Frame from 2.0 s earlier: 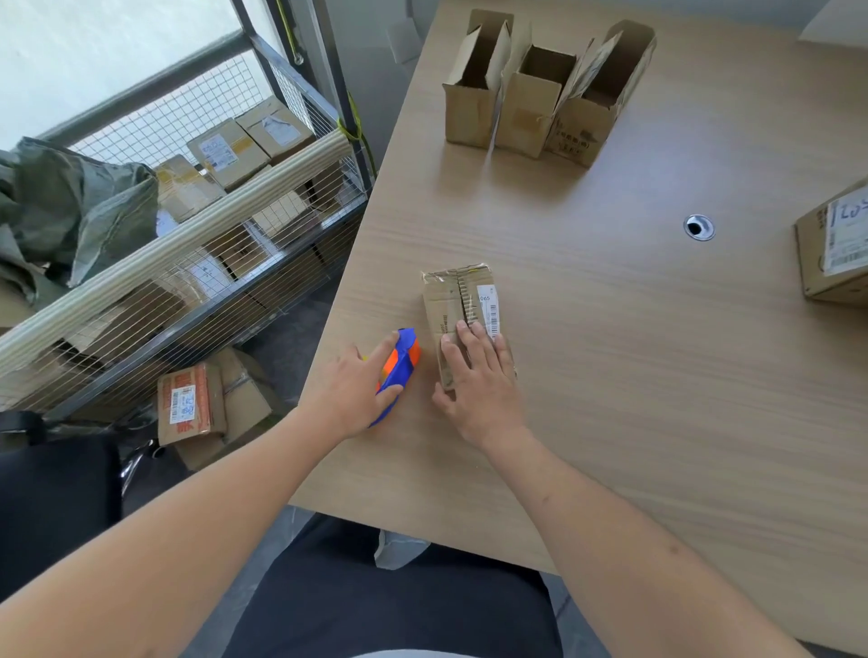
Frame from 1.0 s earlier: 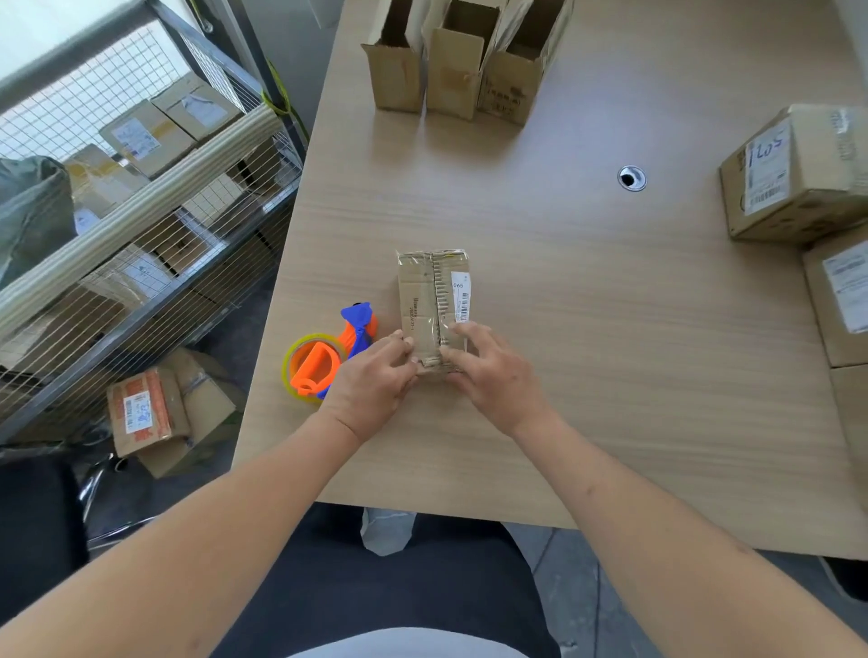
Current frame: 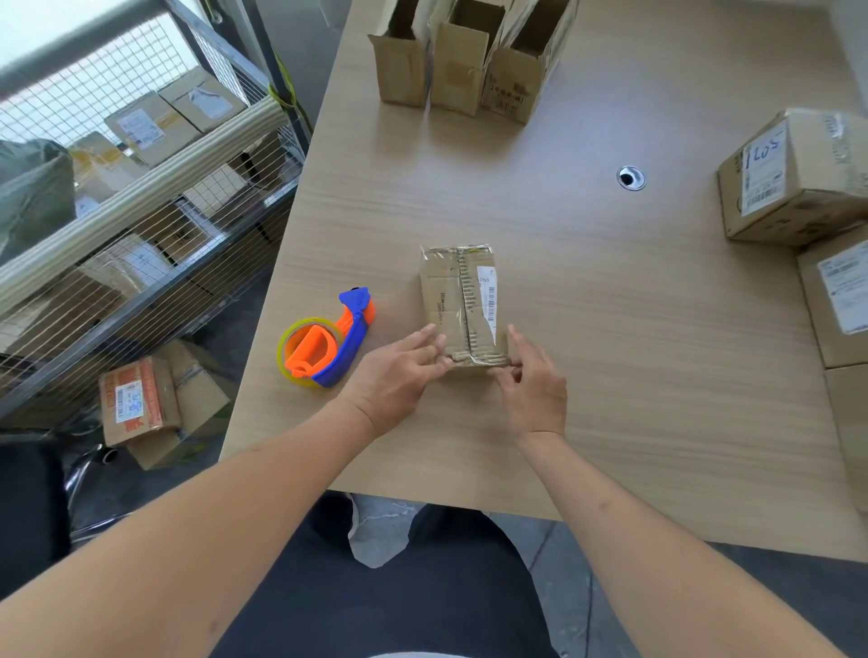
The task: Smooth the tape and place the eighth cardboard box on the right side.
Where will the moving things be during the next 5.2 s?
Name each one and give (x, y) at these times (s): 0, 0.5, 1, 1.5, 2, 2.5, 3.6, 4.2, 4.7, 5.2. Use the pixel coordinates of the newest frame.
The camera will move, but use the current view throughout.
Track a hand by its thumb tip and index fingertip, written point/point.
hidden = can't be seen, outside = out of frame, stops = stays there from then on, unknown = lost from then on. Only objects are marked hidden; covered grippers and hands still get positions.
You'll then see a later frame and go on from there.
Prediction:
small taped cardboard box with white label: (462, 307) (473, 320) (472, 312) (463, 317) (458, 302) (441, 288) (442, 281) (441, 278) (497, 229) (615, 211)
left hand: (413, 375)/(441, 363) (429, 385)/(457, 368) (416, 342)/(445, 317) (426, 386)/(436, 331) (425, 371)/(432, 336) (403, 349)/(422, 330) (386, 302)/(402, 267) (372, 297)/(385, 264) (418, 238)/(415, 182) (485, 196)/(501, 102)
right hand: (487, 372)/(506, 331) (467, 391)/(491, 349) (502, 387)/(479, 350) (486, 356)/(469, 309) (466, 379)/(461, 345) (481, 350)/(475, 326) (411, 341)/(463, 274) (414, 334)/(456, 276) (462, 279)/(499, 220) (544, 271)/(655, 170)

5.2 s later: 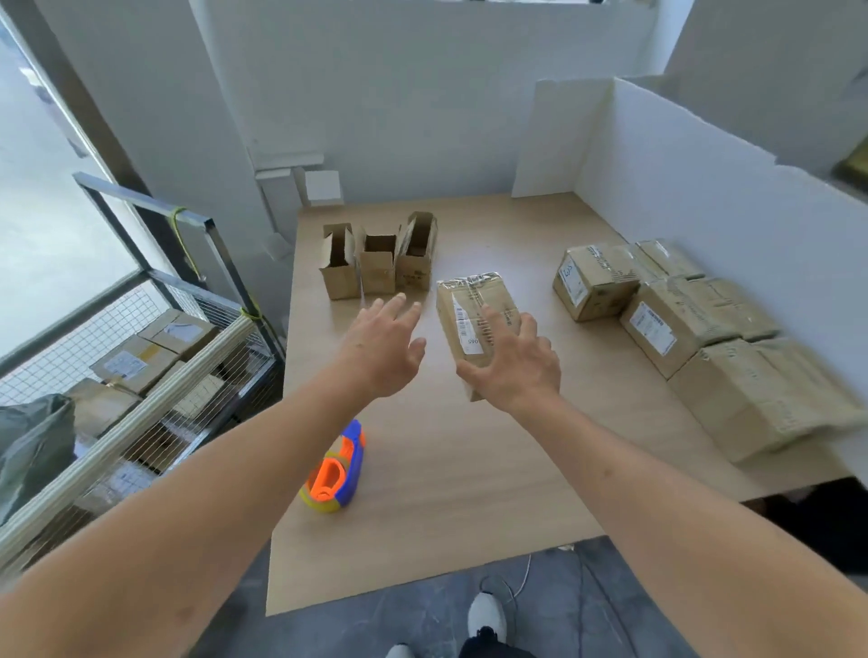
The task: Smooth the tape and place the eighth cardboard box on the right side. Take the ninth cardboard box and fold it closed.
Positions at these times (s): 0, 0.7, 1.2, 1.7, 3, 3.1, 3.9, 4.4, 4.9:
small taped cardboard box with white label: (480, 328) (668, 309) (685, 319) (638, 328) (628, 345) stops
left hand: (422, 338)/(416, 299) (637, 302)/(615, 267) (659, 303)/(637, 276) (621, 312)/(606, 296) (617, 298)/(596, 282) (608, 291)/(587, 274) (440, 283)/(428, 265) (418, 264)/(408, 252) (401, 279)/(396, 271)
right hand: (459, 362)/(489, 308) (671, 341)/(695, 301) (694, 337)/(708, 307) (639, 337)/(651, 316) (637, 303)/(627, 285) (629, 293)/(617, 277) (465, 281)/(468, 273) (434, 262)/(440, 264) (416, 268)/(419, 255)

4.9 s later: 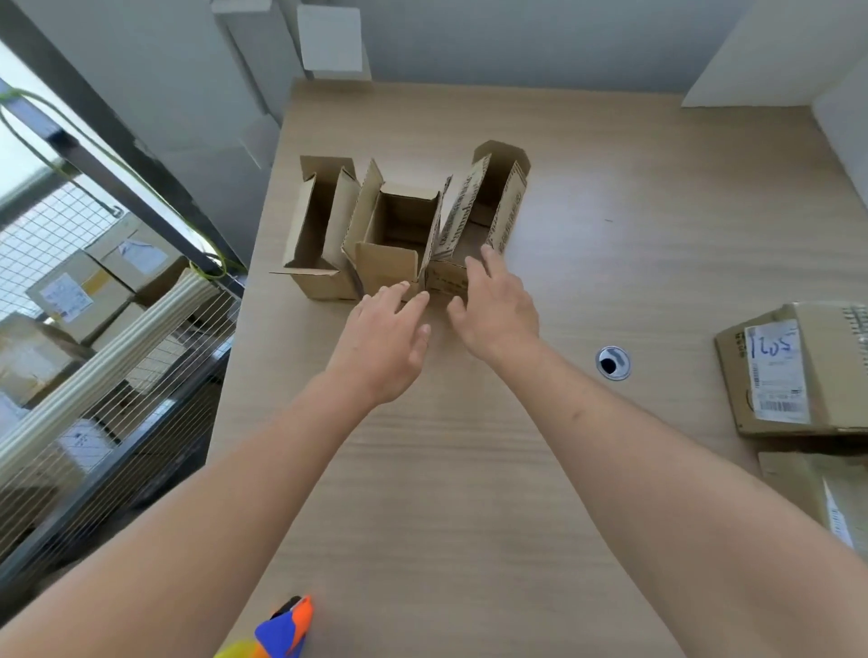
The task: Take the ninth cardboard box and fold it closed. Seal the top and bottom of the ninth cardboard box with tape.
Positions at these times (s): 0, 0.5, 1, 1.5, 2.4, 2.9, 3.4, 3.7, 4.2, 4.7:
blue and orange tape dispenser: (275, 635) (275, 635) (275, 635) (275, 635) (275, 635) (275, 635) (275, 635) (275, 635) (275, 635) (272, 653)
narrow cardboard box with printed flaps: (477, 224) (474, 280) (452, 433) (465, 544) (484, 554) (463, 555) (451, 587) (446, 588) (418, 595) (387, 645)
left hand: (422, 328)/(418, 296) (410, 361)/(408, 328) (388, 547)/(419, 494) (389, 625)/(376, 593) (409, 608)/(397, 590) (385, 579)/(386, 548) outside/(433, 561) (408, 624)/(439, 566) (325, 649)/(328, 573) outside/(255, 633)
right hand: (459, 297)/(471, 262) (460, 345)/(466, 340) (417, 548)/(437, 550) outside (520, 603)/(588, 512) (502, 597)/(519, 554) (509, 581)/(530, 530) (478, 594)/(477, 540) (428, 621)/(427, 555) outside/(409, 598)

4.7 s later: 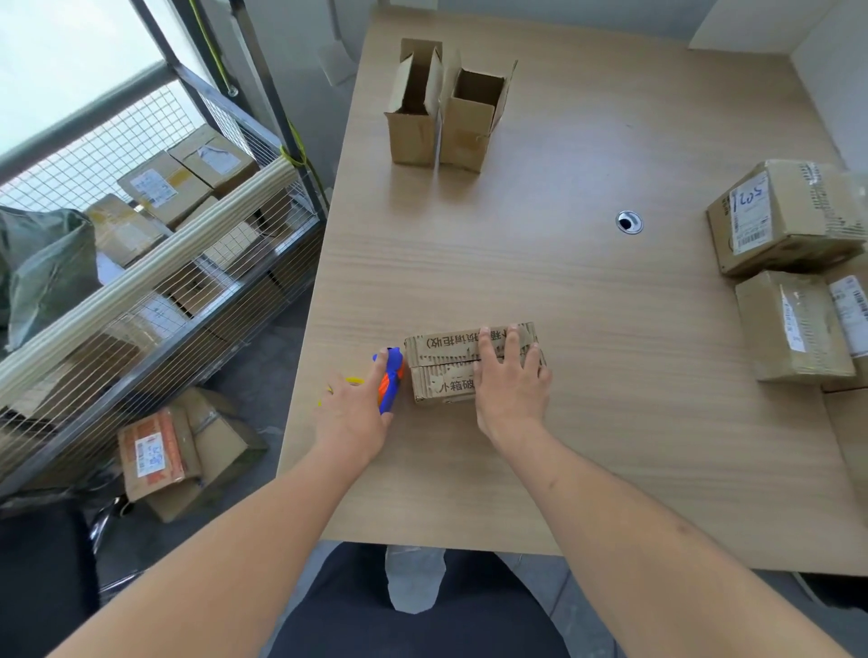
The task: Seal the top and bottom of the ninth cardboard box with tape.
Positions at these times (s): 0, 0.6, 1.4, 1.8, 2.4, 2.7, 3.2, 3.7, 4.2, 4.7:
blue and orange tape dispenser: (380, 384) (405, 374) (454, 384) (451, 382) (456, 378) (452, 377) (458, 380) (465, 380) stops
narrow cardboard box with printed flaps: (472, 362) (459, 384) stops
left hand: (390, 412)/(379, 349) (385, 395)/(419, 337) (401, 389)/(457, 357) (394, 389)/(455, 357) (424, 398)/(454, 352) (424, 394)/(454, 345) (429, 388)/(462, 348) stops
right hand: (480, 363)/(490, 328) (456, 394)/(476, 353) (504, 371)/(467, 329) (475, 367)/(459, 364) (478, 365)/(465, 363) (499, 363)/(487, 364) (557, 374)/(549, 378) (543, 382)/(542, 386) (537, 384)/(543, 385) (533, 377)/(539, 364)

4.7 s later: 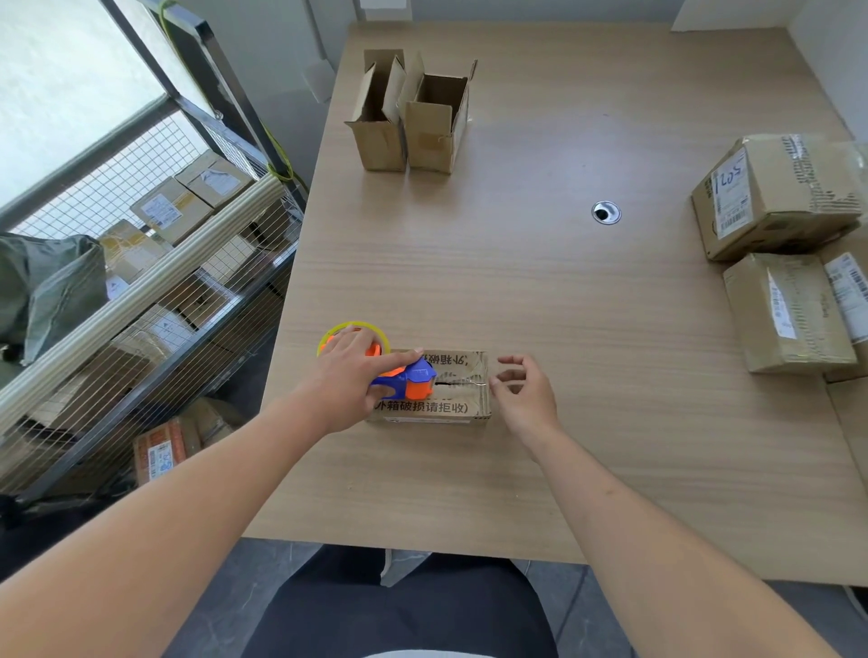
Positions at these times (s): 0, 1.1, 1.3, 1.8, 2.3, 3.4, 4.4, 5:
blue and orange tape dispenser: (388, 373) (353, 380) (326, 380) (325, 385) (328, 387) (268, 391) (296, 400) (289, 344)
narrow cardboard box with printed flaps: (430, 387) (414, 388) (413, 389) (413, 389) (422, 389) (423, 386) (418, 381) (426, 343)
left hand: (387, 390)/(417, 348) (373, 361)/(397, 348) (344, 361)/(375, 344) (347, 374)/(380, 352) (352, 367)/(383, 354) (294, 378)/(324, 364) (325, 370)/(346, 359) (294, 337)/(315, 294)
right hand: (493, 374)/(499, 361) (462, 360)/(462, 344) (459, 360)/(460, 345) (454, 361)/(458, 352) (452, 383)/(443, 347) (406, 362)/(440, 331) (351, 382)/(400, 341) (401, 406)/(393, 338)

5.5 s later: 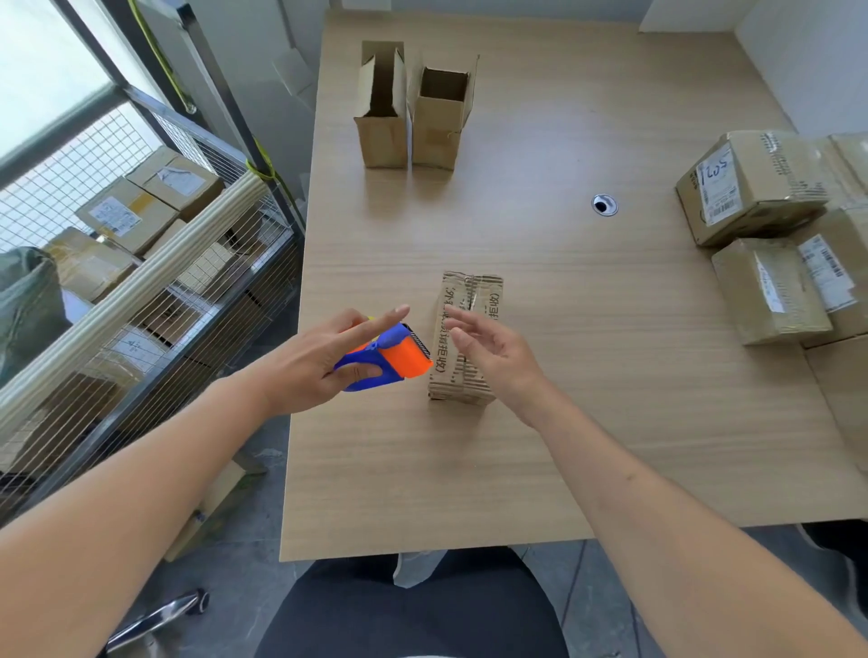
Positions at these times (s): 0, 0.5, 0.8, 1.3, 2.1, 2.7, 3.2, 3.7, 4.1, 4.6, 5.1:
blue and orange tape dispenser: (380, 361) (414, 373) (427, 394) (377, 395) (395, 389) (425, 403) (419, 405) (400, 405) (406, 407) (389, 382) (403, 363)
narrow cardboard box with printed flaps: (465, 336) (465, 336) (465, 336) (465, 336) (476, 333) (477, 325) (480, 327) (478, 326) (480, 327) (480, 327) (492, 324)
left hand: (377, 361)/(399, 303) (409, 373)/(447, 325) (426, 377)/(463, 337) (393, 372)/(432, 347) (415, 368)/(447, 348) (441, 376)/(467, 348) (429, 385)/(454, 355) (412, 386)/(438, 359) (429, 376)/(446, 359) (401, 352)/(419, 329) (407, 339)/(424, 303)
right hand: (451, 337)/(446, 314) (459, 344)/(458, 345) (470, 360)/(469, 368) (512, 385)/(510, 392) (470, 402)/(481, 379) (489, 392)/(473, 339) (478, 396)/(464, 326) (475, 390)/(465, 327) (468, 389)/(462, 326) (461, 393)/(466, 330) (488, 393)/(472, 334)

